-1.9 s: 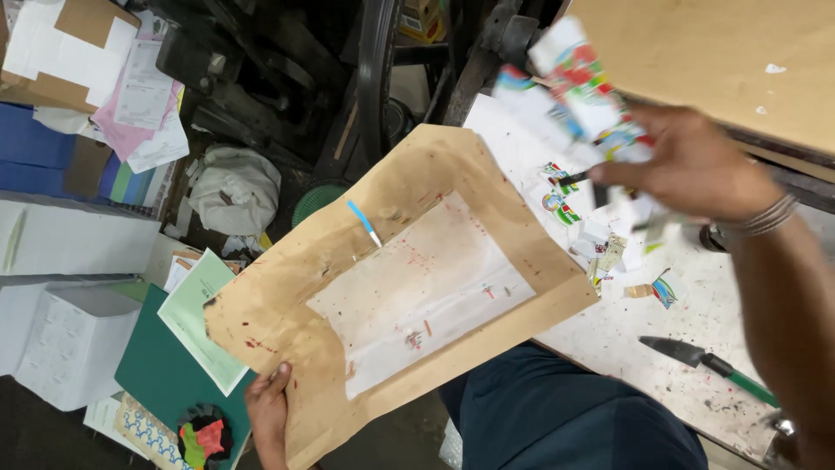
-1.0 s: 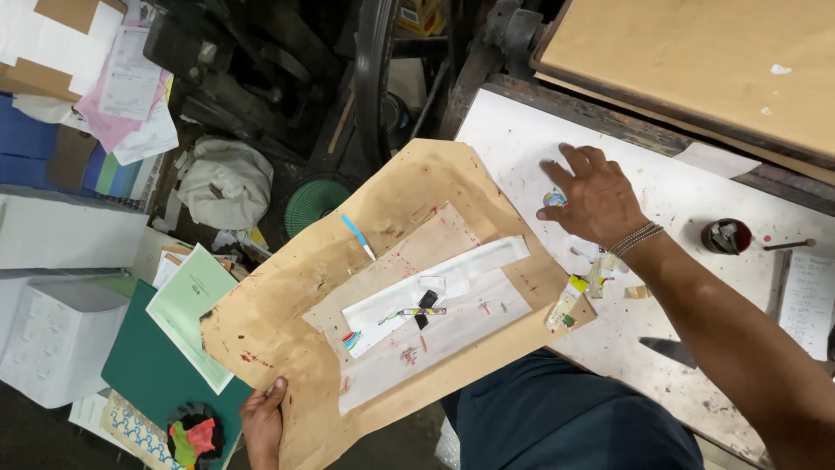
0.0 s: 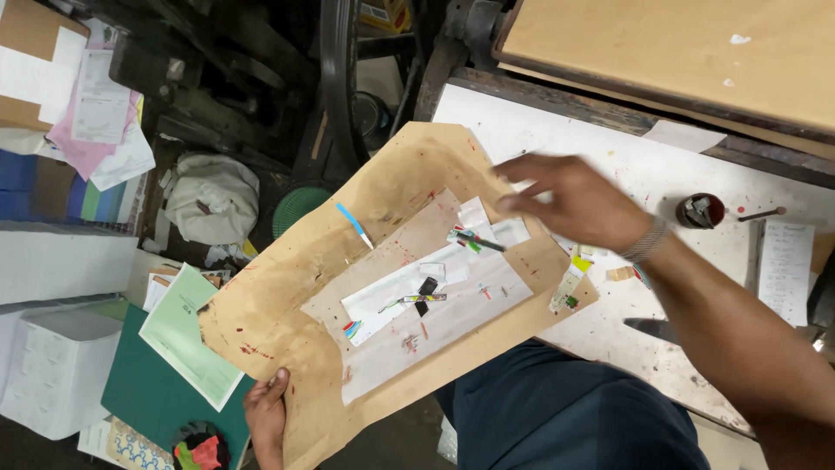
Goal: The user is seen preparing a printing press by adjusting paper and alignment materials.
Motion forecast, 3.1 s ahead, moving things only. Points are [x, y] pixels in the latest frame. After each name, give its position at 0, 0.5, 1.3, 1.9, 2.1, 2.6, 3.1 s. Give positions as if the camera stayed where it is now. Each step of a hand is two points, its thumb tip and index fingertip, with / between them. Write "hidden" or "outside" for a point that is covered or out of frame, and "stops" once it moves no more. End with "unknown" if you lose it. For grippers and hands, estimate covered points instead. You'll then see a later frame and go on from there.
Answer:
stained brown paper sheet: [391, 287] [367, 299] [391, 283] [370, 295] stops
white and beige taped paper scraps: [583, 248] [582, 234] [491, 239] [441, 270] stops
left hand: [282, 370]/[287, 363] [262, 383]/[261, 369] [280, 358]/[282, 344] [262, 372]/[261, 355] [262, 376]/[262, 356] [265, 380]/[258, 356] [265, 382]/[259, 360]
right hand: [506, 210]/[498, 181] [565, 270]/[582, 212] [499, 285]/[495, 235] [600, 282]/[623, 237] [624, 268]/[621, 254] [592, 277]/[597, 251] [592, 257]/[588, 242]

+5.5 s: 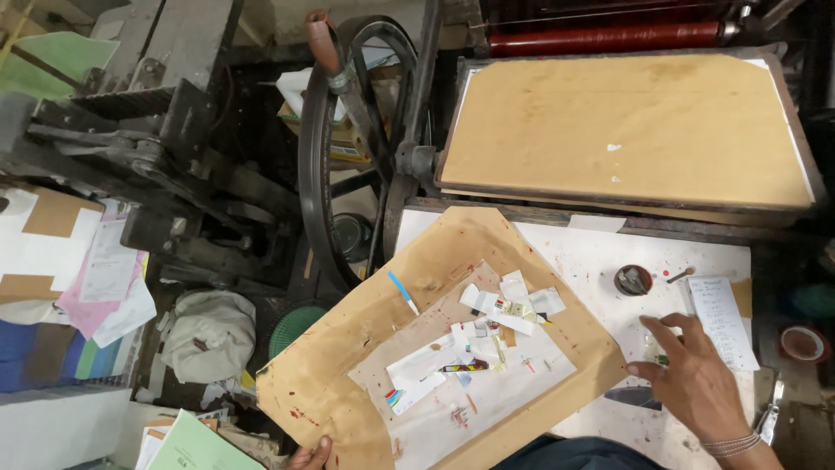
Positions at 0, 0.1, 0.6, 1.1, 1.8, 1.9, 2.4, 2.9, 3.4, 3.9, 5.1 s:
stained brown paper sheet: [444, 346] [446, 342] [453, 345] [457, 330] [454, 330] [453, 329] [458, 335] [453, 338] [485, 319] [483, 298] [523, 312]
yellow-tipped paper scrap: [655, 346] [655, 346] [643, 333] [635, 339] [624, 338] [629, 340] [548, 332] [465, 339] stops
left hand: [328, 440]/[327, 419] [328, 436]/[326, 414] [326, 425]/[333, 418] [329, 409]/[334, 399] [327, 410]/[330, 400] [327, 410]/[331, 401] [328, 410]/[331, 399] [326, 411]/[329, 398] [348, 396]/[340, 375] [302, 382]/[310, 356] [480, 401]/[494, 383]
right hand: [627, 365]/[646, 319] [638, 357]/[653, 318] [662, 342]/[662, 318] [663, 323]/[665, 322] [659, 328]/[658, 326] [658, 332]/[661, 331] [596, 311]/[596, 310] [560, 310]/[570, 278] [585, 313]/[595, 282] [600, 321]/[601, 283] [714, 310]/[692, 295]

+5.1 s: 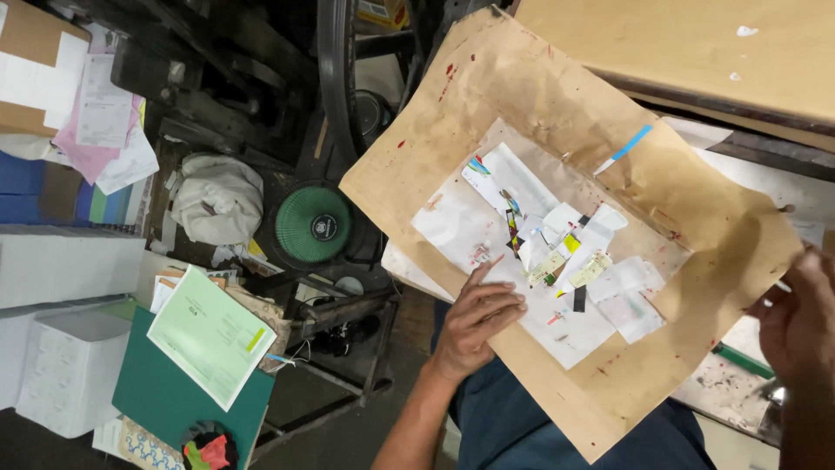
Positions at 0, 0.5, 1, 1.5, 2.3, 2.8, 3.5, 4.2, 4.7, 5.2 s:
stained brown paper sheet: [568, 235] [568, 238] [561, 262] [536, 230] [538, 217] [530, 218] [539, 215] [499, 217] stops
left hand: [504, 321]/[525, 307] [484, 327]/[487, 311] [454, 334]/[458, 322] [441, 329]/[445, 314] [425, 285]/[424, 283] [444, 264]/[434, 244] [558, 288]/[559, 235] [561, 282]/[556, 238] [529, 262]/[521, 218] [458, 313]/[419, 312]
right hand: [801, 263]/[773, 242] [763, 310]/[788, 273] [745, 299]/[772, 237] [711, 340]/[685, 305] [670, 285]/[666, 281] [661, 286]/[676, 299] [671, 295]/[663, 287] [560, 285]/[572, 271] [549, 296]/[550, 244] [525, 304]/[530, 233]

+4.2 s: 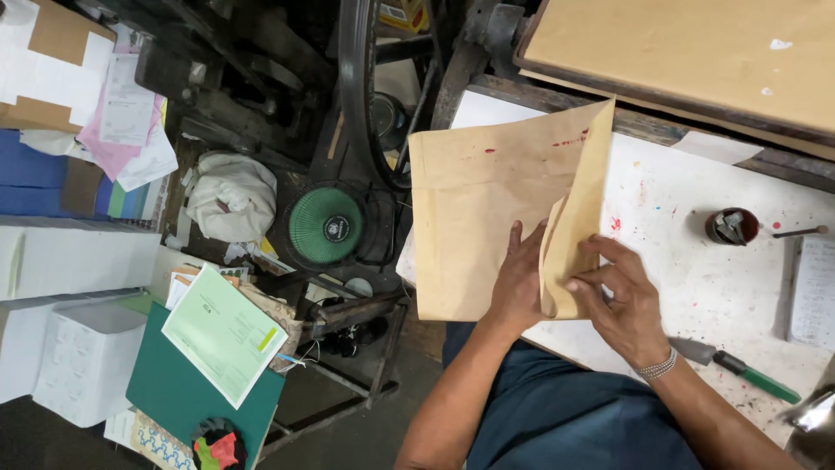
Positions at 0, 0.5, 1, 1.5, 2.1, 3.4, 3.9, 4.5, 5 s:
stained brown paper sheet: [509, 215] [500, 222] [505, 220] [533, 213] [534, 211] [535, 201] [538, 202] [527, 200] [517, 204]
left hand: [569, 283]/[566, 238] [537, 261]/[531, 217] [465, 309]/[426, 306] [526, 305]/[526, 306] [544, 313]/[536, 302] [506, 241]/[506, 228] [522, 232]/[505, 217] [505, 242]/[499, 231] [497, 210]/[493, 211]
right hand: [567, 285]/[581, 272] [556, 297]/[560, 245] [532, 302]/[540, 232] [537, 300]/[537, 240] [592, 260]/[585, 220] [568, 238]/[562, 227] [544, 288]/[553, 245] [544, 247]/[554, 232] [543, 250]/[542, 230]

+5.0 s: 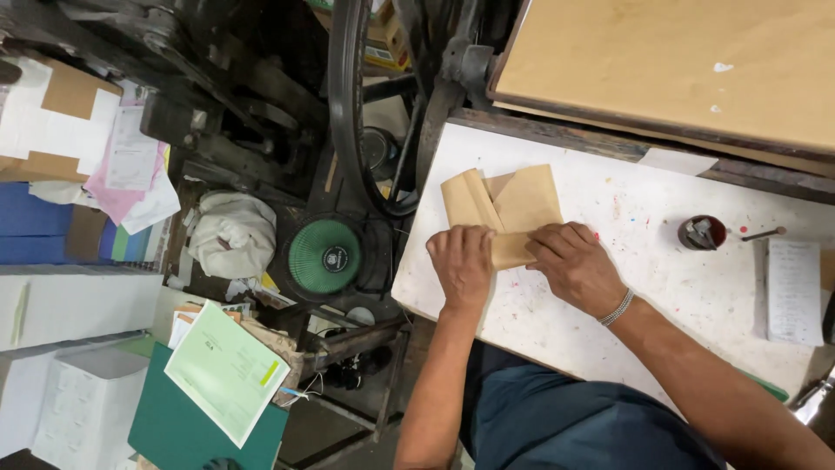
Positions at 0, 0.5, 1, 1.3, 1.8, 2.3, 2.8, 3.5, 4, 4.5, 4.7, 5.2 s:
stained brown paper sheet: [504, 222] [498, 213] [509, 233] [519, 267] [591, 337] [601, 344] [500, 263] hidden hidden [455, 278] [473, 271] [482, 268]
small dark metal block: hidden hidden hidden hidden hidden outside outside [744, 246] hidden hidden hidden hidden
left hand: [486, 230]/[481, 230] [490, 223]/[484, 217] [517, 246]/[492, 212] [506, 273]/[505, 256] [566, 334]/[567, 326] [555, 335]/[567, 327] [480, 275]/[475, 268] unknown
right hand: [532, 264]/[529, 245] [535, 227]/[528, 220] [523, 221]/[525, 220] [521, 293]/[531, 253] [599, 349]/[599, 333] [622, 363]/[639, 342] outside [737, 247]/[751, 247] outside outside outside outside

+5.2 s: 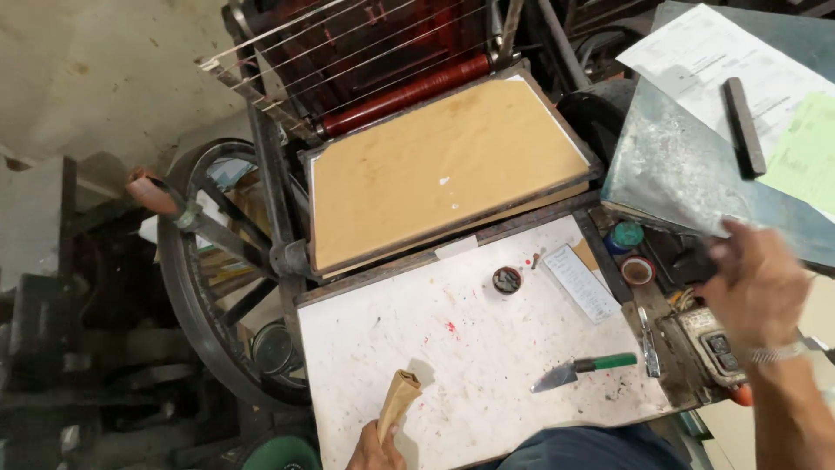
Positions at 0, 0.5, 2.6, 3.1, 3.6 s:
stained brown paper sheet: [397, 405] [431, 384] hidden [412, 393] [348, 402]
thin dark metal strip: [711, 244] [600, 349] [554, 322] stops
thin gray metal strip: [667, 255] [605, 347] [548, 356] stops
bent metal wire: hidden hidden hidden [689, 324] [467, 303]
left hand: [389, 426]/[381, 423] [397, 403]/[401, 384] unknown
right hand: [722, 257]/[717, 245] [632, 384]/[629, 375] [586, 344]/[585, 334] [729, 344]/[733, 336] [524, 367]/[518, 351]

